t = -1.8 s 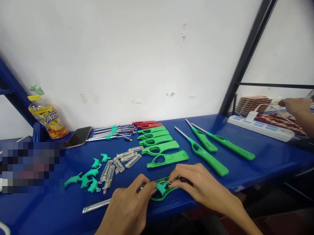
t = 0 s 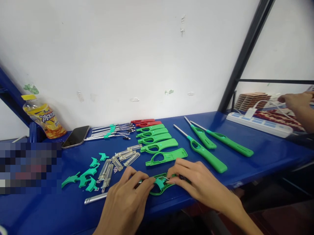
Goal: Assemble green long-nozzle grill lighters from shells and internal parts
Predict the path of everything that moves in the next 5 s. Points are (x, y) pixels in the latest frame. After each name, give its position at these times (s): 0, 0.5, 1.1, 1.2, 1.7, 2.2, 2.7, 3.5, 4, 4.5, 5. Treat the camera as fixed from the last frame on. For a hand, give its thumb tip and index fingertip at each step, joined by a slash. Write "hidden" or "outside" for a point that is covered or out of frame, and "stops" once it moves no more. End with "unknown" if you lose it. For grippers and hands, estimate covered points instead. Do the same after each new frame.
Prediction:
metal nozzle tube with teal collar: (103, 196) (108, 193) (110, 192) (110, 192) (109, 193) (110, 192) (117, 189) (116, 192) (119, 191) (107, 198) (107, 198)
small dark-handled screwdriver: (184, 178) (184, 178) (185, 179) (184, 180) (185, 181) (188, 185) (188, 185) (186, 186) (186, 185) (192, 173) (171, 148)
left hand: (148, 180)/(156, 181) (144, 179)/(155, 176) (144, 180)/(157, 176) (150, 182)/(159, 177) (155, 184)/(161, 179) (155, 186)/(161, 181) (128, 188)/(139, 179) (132, 192)/(141, 179) (130, 193)/(141, 181) (125, 170)/(130, 167) (121, 161)/(125, 164)
right hand: (168, 179)/(168, 181) (168, 179)/(167, 180) (168, 181)/(168, 183) (168, 181)/(169, 184) (169, 181)/(171, 187) (169, 185)/(166, 187) (168, 186)/(167, 186) (168, 187)/(170, 186) (168, 186)/(169, 187) (171, 166)/(174, 174) (145, 141)/(151, 154)

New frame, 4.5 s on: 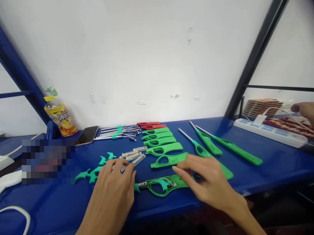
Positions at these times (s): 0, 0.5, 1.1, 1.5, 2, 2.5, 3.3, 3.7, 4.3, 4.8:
small dark-handled screwdriver: (197, 176) (178, 151) (166, 149) (162, 156) (161, 154) (161, 154) (162, 155) (162, 153) (162, 156) (161, 158)
clear plastic fuel tank: (138, 160) (138, 160) (137, 163) (139, 156) (142, 152) (142, 152) (142, 153) (141, 152) stops
left hand: (132, 170)/(136, 168) (128, 161)/(131, 164) (136, 164)/(134, 164) (133, 158)/(135, 156) (116, 166)/(122, 170) (117, 168)/(121, 172) (125, 153)/(128, 156) (126, 152)/(129, 151) (126, 153)/(130, 148) (121, 152)/(124, 154)
right hand: (177, 168)/(179, 177) (154, 143)/(159, 155) (149, 146)/(150, 151) (143, 160)/(139, 152) (145, 154)/(144, 151) (145, 155)/(144, 152) (145, 156)/(145, 153) (145, 154)/(145, 151) (145, 155)/(143, 152) (143, 159)/(141, 155)

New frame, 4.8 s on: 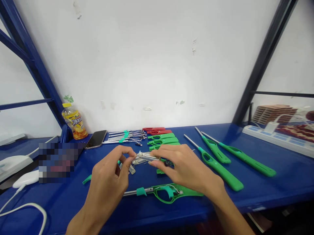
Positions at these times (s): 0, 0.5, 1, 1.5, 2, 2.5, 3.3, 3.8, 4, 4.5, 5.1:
small dark-handled screwdriver: (168, 163) (167, 171) (170, 172) (171, 171) (165, 166) (166, 166) (169, 164) stops
clear plastic fuel tank: (148, 157) (145, 161) (144, 162) (144, 163) (151, 161) (152, 160) (155, 156) stops
left hand: (130, 156)/(133, 158) (118, 163)/(124, 175) (118, 167)/(122, 182) (120, 167)/(120, 183) (128, 162)/(138, 177) (137, 161)/(141, 176) (144, 166)/(139, 189) (145, 168)/(143, 192) (146, 170)/(147, 185) (148, 173)/(145, 191) (144, 168)/(142, 183)
right hand: (150, 163)/(149, 159) (147, 170)/(144, 165) (147, 172)/(142, 167) (147, 172)/(143, 170) (148, 165)/(145, 161) (147, 164)/(147, 162) (150, 158)/(148, 157) stops

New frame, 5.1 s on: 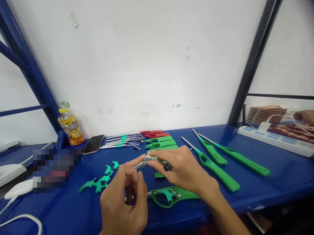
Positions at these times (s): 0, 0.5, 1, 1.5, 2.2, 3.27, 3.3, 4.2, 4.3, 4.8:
metal nozzle tube with teal collar: (129, 198) (129, 198) (129, 198) (129, 198) (129, 198) (103, 204) (104, 204) (110, 206) stops
small dark-handled screwdriver: (168, 167) (168, 167) (168, 170) (168, 172) (168, 172) (194, 185) (194, 185) (202, 170) (202, 169) (185, 188)
clear plastic fuel tank: (153, 159) (153, 159) (151, 162) (151, 163) (151, 163) (187, 187) (186, 188) (180, 195) (179, 194) (175, 189)
left hand: (142, 173)/(140, 188) (140, 168)/(141, 161) (136, 163)/(142, 161) (135, 163)/(141, 162) (138, 163)/(143, 160) (151, 188)/(155, 191) (152, 189)/(157, 191) (150, 190)/(158, 198) stops
right hand: (149, 162)/(147, 158) (148, 162)/(146, 158) (147, 166)/(145, 161) (146, 168)/(144, 163) (146, 169)/(145, 164) (184, 185)/(173, 186) (184, 185)/(174, 188) (177, 181)/(174, 185) (176, 178)/(172, 183) (174, 179)/(165, 180)

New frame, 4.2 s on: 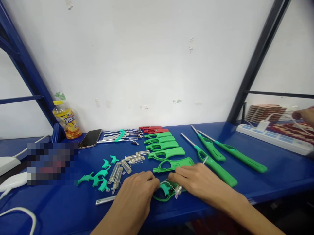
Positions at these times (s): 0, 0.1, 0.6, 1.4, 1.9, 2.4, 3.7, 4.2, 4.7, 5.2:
metal nozzle tube with teal collar: (107, 200) (107, 199) (107, 200) (117, 194) stops
small dark-handled screwdriver: (201, 166) (202, 165) (184, 184) (189, 181) (194, 179) (193, 179) (193, 180) (191, 181) stops
clear plastic fuel tank: (179, 190) (178, 189) (174, 184) (179, 178) (173, 169) (172, 170) (175, 175) (174, 176) stops
left hand: (148, 185)/(156, 192) (149, 184)/(157, 192) (149, 185)/(156, 193) (161, 176)/(168, 174) (161, 173)/(167, 173) (162, 173)/(167, 175) (164, 175)/(170, 178) (164, 176)/(169, 180) (162, 174)/(167, 178) (164, 174)/(168, 180)
right hand: (176, 176)/(172, 180) (174, 174)/(171, 178) (172, 174)/(164, 175) (172, 175)/(166, 170) (178, 168)/(169, 168) (177, 169)/(169, 172) (178, 168)/(184, 183) (176, 170)/(179, 183) (176, 169)/(178, 181) (175, 171)/(173, 179)

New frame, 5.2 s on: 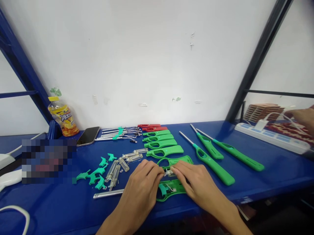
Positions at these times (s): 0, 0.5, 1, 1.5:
right hand: (173, 170)/(171, 177) (173, 170)/(172, 178) (174, 167)/(176, 179) (175, 166)/(181, 181)

